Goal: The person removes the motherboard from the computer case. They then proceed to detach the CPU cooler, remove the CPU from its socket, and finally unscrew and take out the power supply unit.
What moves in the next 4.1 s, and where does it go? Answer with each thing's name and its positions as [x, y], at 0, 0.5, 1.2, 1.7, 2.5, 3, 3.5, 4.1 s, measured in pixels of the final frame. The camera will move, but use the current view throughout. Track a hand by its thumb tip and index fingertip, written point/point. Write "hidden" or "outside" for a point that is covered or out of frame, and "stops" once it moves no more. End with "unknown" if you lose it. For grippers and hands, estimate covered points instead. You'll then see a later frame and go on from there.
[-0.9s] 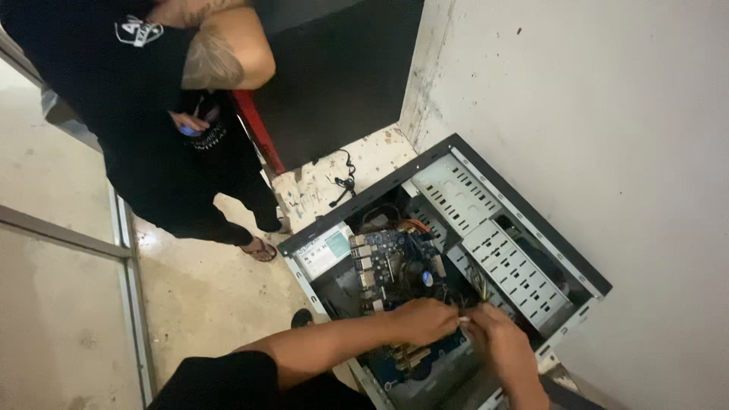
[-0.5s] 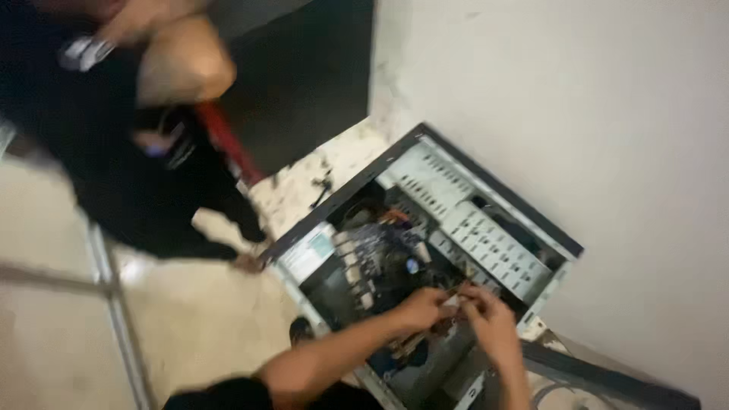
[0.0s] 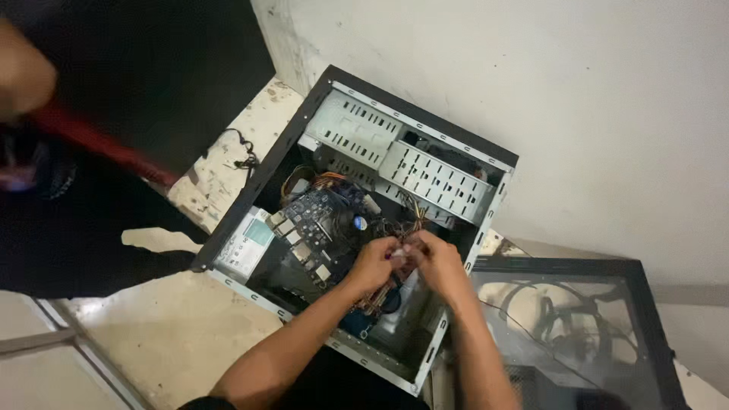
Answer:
white power connector with colored wires: [401, 249] [406, 240] [406, 243] [410, 238] [408, 240] [404, 242] [401, 238] [405, 244]
left hand: [407, 262]/[405, 254] [403, 246]/[407, 245] [406, 241]/[403, 251] [414, 239]/[413, 248] [406, 247]/[406, 255] [402, 254]/[402, 255] [403, 244]/[404, 243] [402, 246]/[405, 245]
right hand: [407, 249]/[406, 246] [409, 240]/[414, 247] [410, 239]/[403, 246] [410, 234]/[409, 249] [410, 237]/[404, 244] [405, 242]/[405, 251] [405, 237]/[405, 244] [411, 242]/[408, 249]

